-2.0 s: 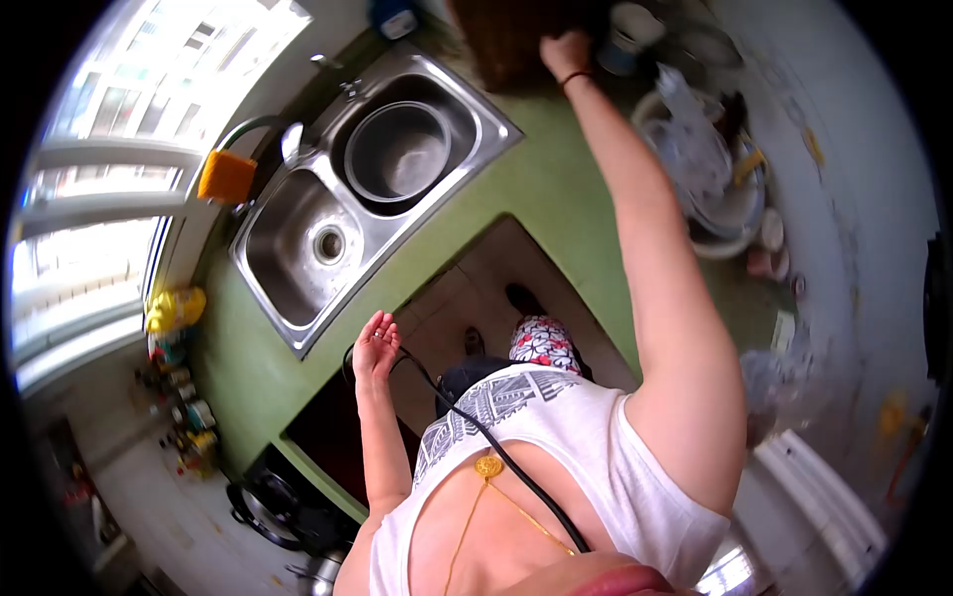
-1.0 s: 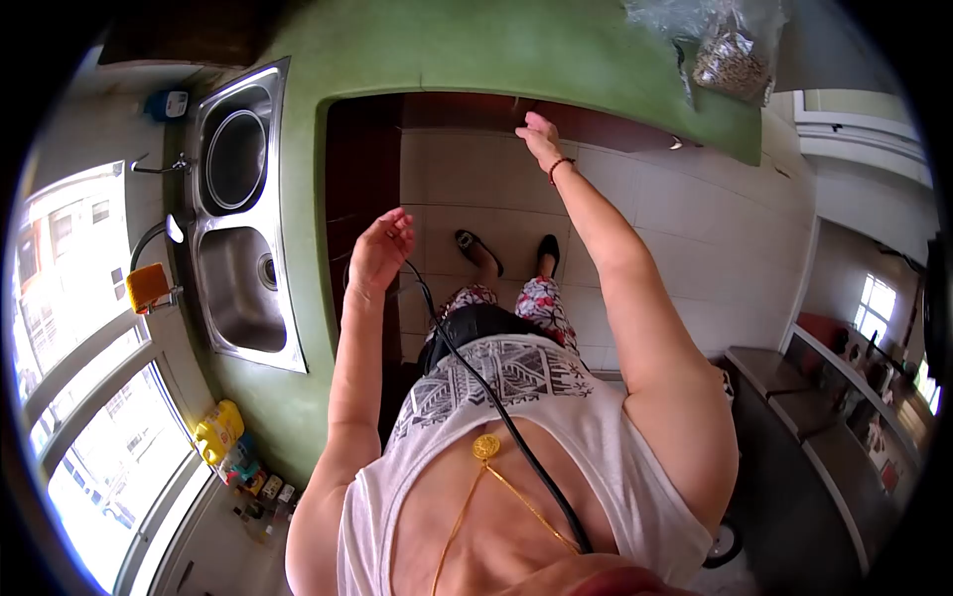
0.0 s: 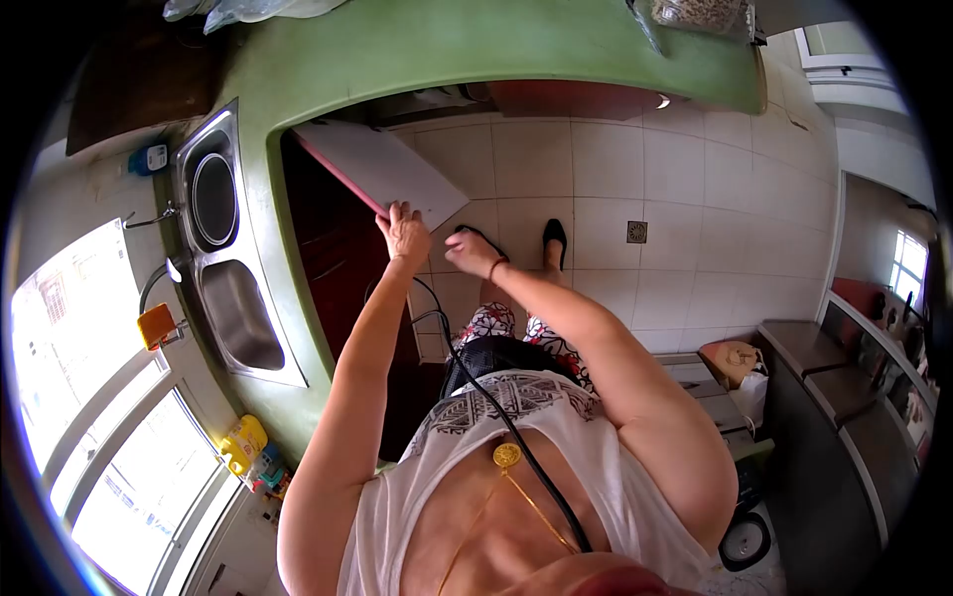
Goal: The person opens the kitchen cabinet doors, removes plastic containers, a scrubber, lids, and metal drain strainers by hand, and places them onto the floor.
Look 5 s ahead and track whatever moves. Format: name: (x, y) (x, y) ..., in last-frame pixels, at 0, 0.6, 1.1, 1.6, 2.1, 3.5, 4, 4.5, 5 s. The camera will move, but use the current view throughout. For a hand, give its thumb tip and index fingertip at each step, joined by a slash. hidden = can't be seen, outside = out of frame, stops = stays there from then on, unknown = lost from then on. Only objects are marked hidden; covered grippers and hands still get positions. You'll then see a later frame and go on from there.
red cabinet door with white inner face: (384, 171) (357, 188) (343, 193) (345, 199) (325, 217) stops
red pull-out dish drawer: (573, 100) (573, 100) (573, 100) (573, 100) (556, 95) (559, 149) (579, 169) (590, 181) (565, 157)
left hand: (420, 227)/(415, 215) (379, 273)/(367, 258) (348, 281)/(343, 272) (354, 235)/(354, 227) (522, 113)/(487, 83) (519, 173)/(513, 156) (506, 189)/(505, 167) (489, 164)/(491, 147) (468, 94)/(447, 82)
right hand: (448, 249)/(448, 239) (478, 108)/(477, 94) (570, 181)/(573, 182) (622, 146)/(626, 145) (562, 116)/(564, 109) (535, 177)/(537, 163) (583, 173)/(584, 164) (545, 171)/(550, 156) (535, 171)/(541, 151)

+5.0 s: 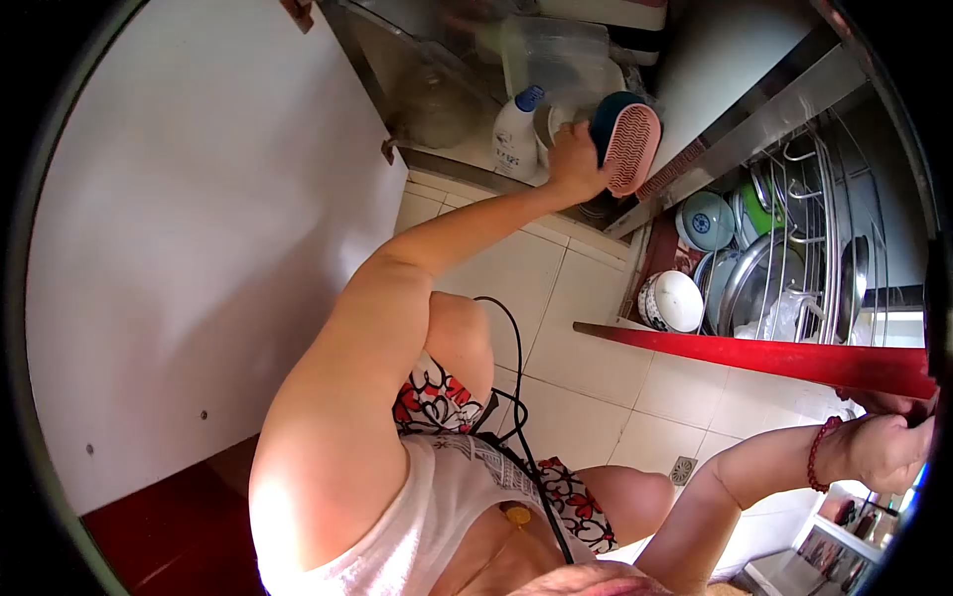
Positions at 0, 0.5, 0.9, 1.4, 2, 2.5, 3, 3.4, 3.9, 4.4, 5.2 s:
red pull-out dish drawer: (774, 361) (785, 336) (791, 337) (792, 336) (786, 335) (788, 324) (791, 325) (791, 332) (793, 347) (788, 335) (784, 325)
clear container with pale green lid: (551, 63) (553, 56) (581, 50) (619, 49) (637, 48) (652, 29) (622, 31) (670, 39) (683, 38) (685, 47) (690, 64)
large clear plastic tray with blue tape: (410, 60) (410, 60) (410, 60) (410, 60) (410, 60) (410, 60) (410, 60) (410, 60) (410, 60) (410, 60) (447, 27)
left hand: (609, 163)/(583, 123) (522, 51)/(501, 44) (559, 56)/(547, 35) (602, 72)/(595, 42) (622, 83)/(601, 37) (613, 68)/outside (569, 35)/outside (658, 61)/outside (689, 71)/(636, 14) (697, 98)/(658, 38) (445, 33)/(437, 30)

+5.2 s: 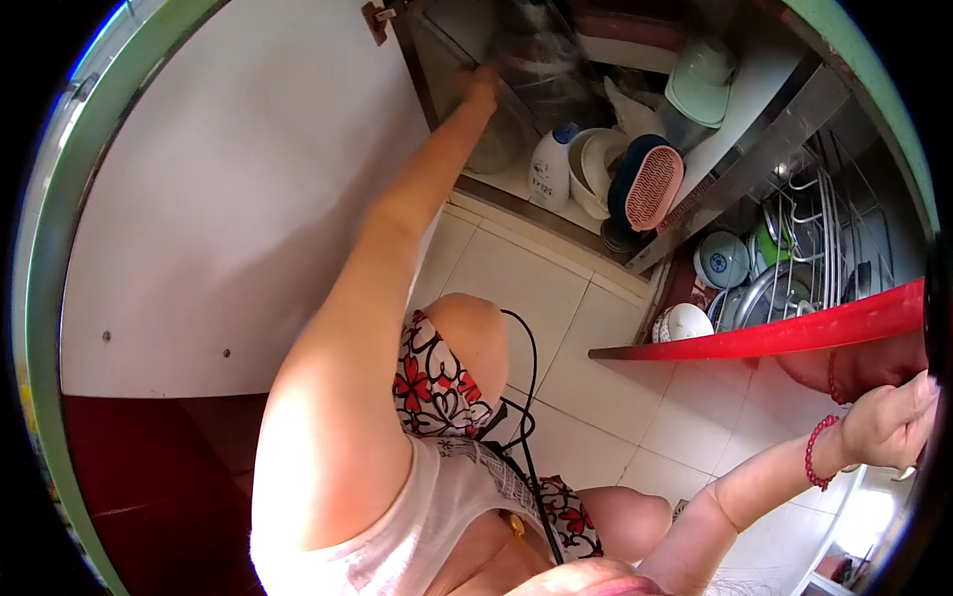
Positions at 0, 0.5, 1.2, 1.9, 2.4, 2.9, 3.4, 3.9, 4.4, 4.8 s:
red pull-out dish drawer: (782, 337) (769, 339) (776, 304) stops
large clear plastic tray with blue tape: (491, 60) (516, 84) (519, 82) (517, 72) (587, 117) (603, 230) (610, 335) (607, 327) (604, 335) (597, 317)
white bottle with blue cap: (549, 168) (549, 168) (549, 168) (549, 168) (549, 168) (549, 168) (567, 162) (558, 123) (593, 92) (592, 106)
left hand: (489, 64)/(483, 62) (477, 23)/(455, 26) (499, 22)/(485, 28) (478, 66)/(454, 72) (460, 113)/(436, 107) (523, 120)/(534, 140) (581, 159)/(583, 127) (579, 112)/(561, 93) (606, 101)/(590, 90) (596, 151)/(589, 155)

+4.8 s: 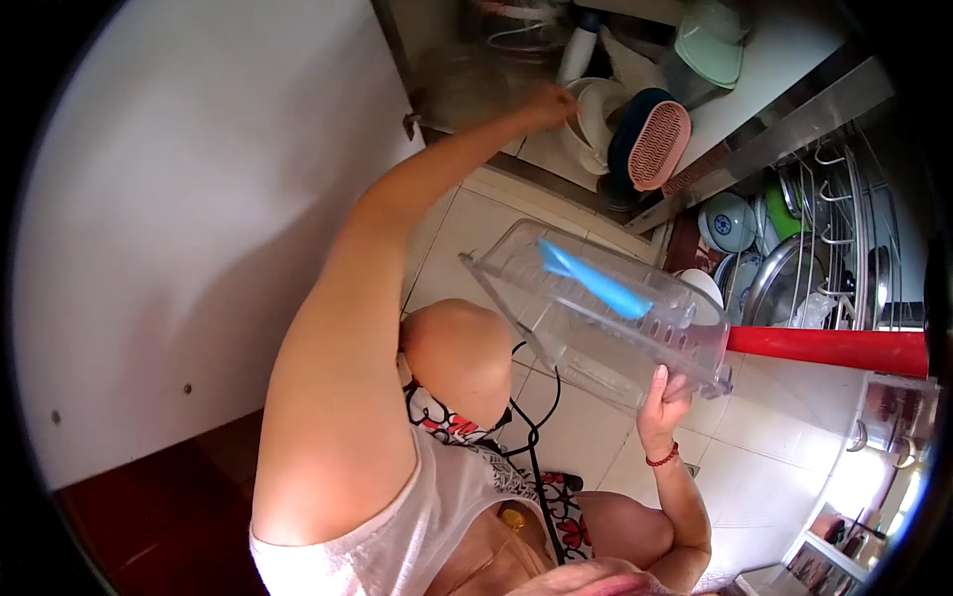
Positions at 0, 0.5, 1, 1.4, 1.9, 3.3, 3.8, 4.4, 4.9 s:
red pull-out dish drawer: (804, 347) (804, 347) (804, 347) (804, 347) (804, 347) (804, 347) (779, 368) (849, 443) (834, 446)
large clear plastic tray with blue tape: (599, 316) (561, 295) (572, 161) (605, 173) (558, 93) (499, 57) (492, 72) (480, 48) (485, 33)
left hand: (580, 108)/(571, 112) (429, 213)/(495, 219) (501, 142)/(491, 132) (572, 89)/(559, 91) (506, 20)/(492, 25) (535, 50)/(517, 62) (515, 76)/(496, 75) (501, 88)/(468, 59) (504, 74)/(491, 55)
right hand: (662, 372)/(666, 354) (633, 358)/(636, 337) (617, 209)/(624, 201) (688, 132)/(692, 134) (621, 130)/(636, 123) (574, 240)/(576, 230) (573, 310)/(576, 295) (625, 342)/(631, 319) (784, 402)/(798, 375)

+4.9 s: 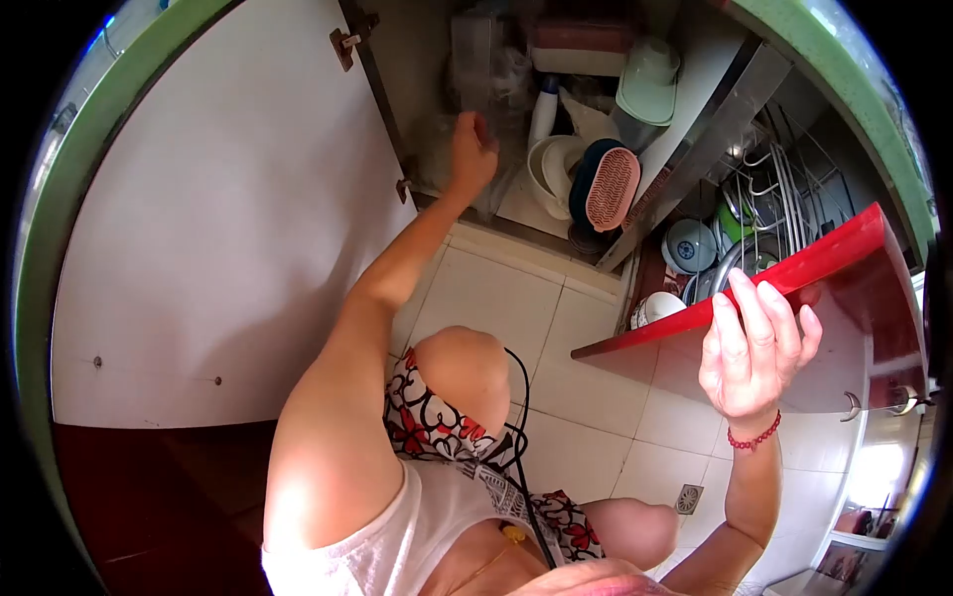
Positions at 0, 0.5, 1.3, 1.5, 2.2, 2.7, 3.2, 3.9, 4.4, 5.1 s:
large clear plastic tray with blue tape: (476, 104) (469, 114) (550, 85) (574, 65) (568, 8) (551, 8) (555, 7) (566, 30) (575, 48) (545, 135)
left hand: (492, 138)/(482, 123) (476, 118)/(455, 102) (472, 31)/(462, 30) (477, 6)/(472, 5) outside outside outside outside (529, 5)/(530, 7) (469, 131)/(473, 141)
right hand: (727, 321)/(727, 295) (712, 309)/(713, 288) (593, 324)/(594, 295) (584, 318)/(589, 285) (568, 363)/(568, 336) (569, 372)/(571, 343) (567, 372)/(567, 343) (551, 292)/(562, 268) (596, 187)/(609, 182) (557, 321)/(565, 301)

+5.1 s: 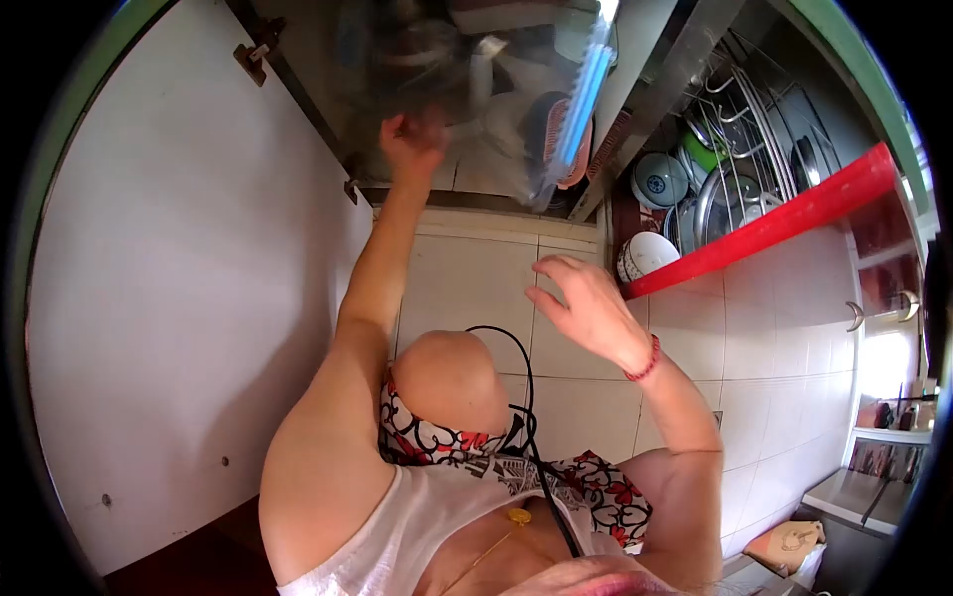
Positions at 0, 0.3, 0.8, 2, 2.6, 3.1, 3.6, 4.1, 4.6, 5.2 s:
red pull-out dish drawer: (767, 246) (767, 246) (787, 253) (716, 220) stops
large clear plastic tray with blue tape: (484, 97) (501, 142) (479, 188) (672, 403) (669, 398) (670, 397) (677, 390) (659, 359) stops
pink and blue oval strainer basket: (563, 142) (563, 142) (563, 142) (539, 122) (503, 122) (484, 190) (557, 338) (644, 336) (709, 352) (736, 370)
left hand: (401, 111)/(408, 121) (434, 132)/(445, 152) (469, 192)/(479, 187) (543, 152)/(522, 153) (455, 125)/(477, 126) (409, 185)/(441, 159) (536, 304)/(552, 287) (672, 300)/(652, 309) (716, 307)/(707, 322) (608, 333)/(601, 336)
right hand: (540, 292)/(544, 269) (637, 262)/(655, 223) (621, 349)/(655, 275) (721, 433)/(720, 405) (707, 418)/(704, 404) (702, 411)/(697, 414) (702, 395)/(707, 396) (664, 340)/(660, 328) (744, 375)/(733, 364) (744, 385)/(730, 394)

